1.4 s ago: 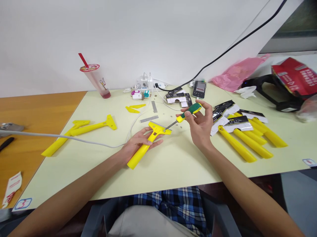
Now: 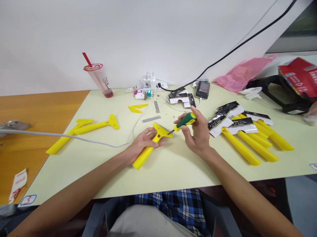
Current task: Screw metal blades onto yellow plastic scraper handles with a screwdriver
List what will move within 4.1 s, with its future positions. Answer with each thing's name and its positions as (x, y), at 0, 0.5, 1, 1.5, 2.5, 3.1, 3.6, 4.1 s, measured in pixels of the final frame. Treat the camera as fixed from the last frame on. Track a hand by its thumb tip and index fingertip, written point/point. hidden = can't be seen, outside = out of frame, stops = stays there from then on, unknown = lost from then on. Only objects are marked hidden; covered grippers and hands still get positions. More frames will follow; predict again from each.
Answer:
green and yellow screwdriver: (183, 123) (174, 114) (167, 116) stops
yellow plastic scraper handle: (151, 145) (146, 141) stops
left hand: (159, 145)/(158, 131) (155, 137)/(152, 125) stops
right hand: (180, 129)/(192, 108) (169, 118)/(178, 104) (171, 118)/(172, 102) (171, 118)/(171, 100) (169, 119)/(172, 99) stops

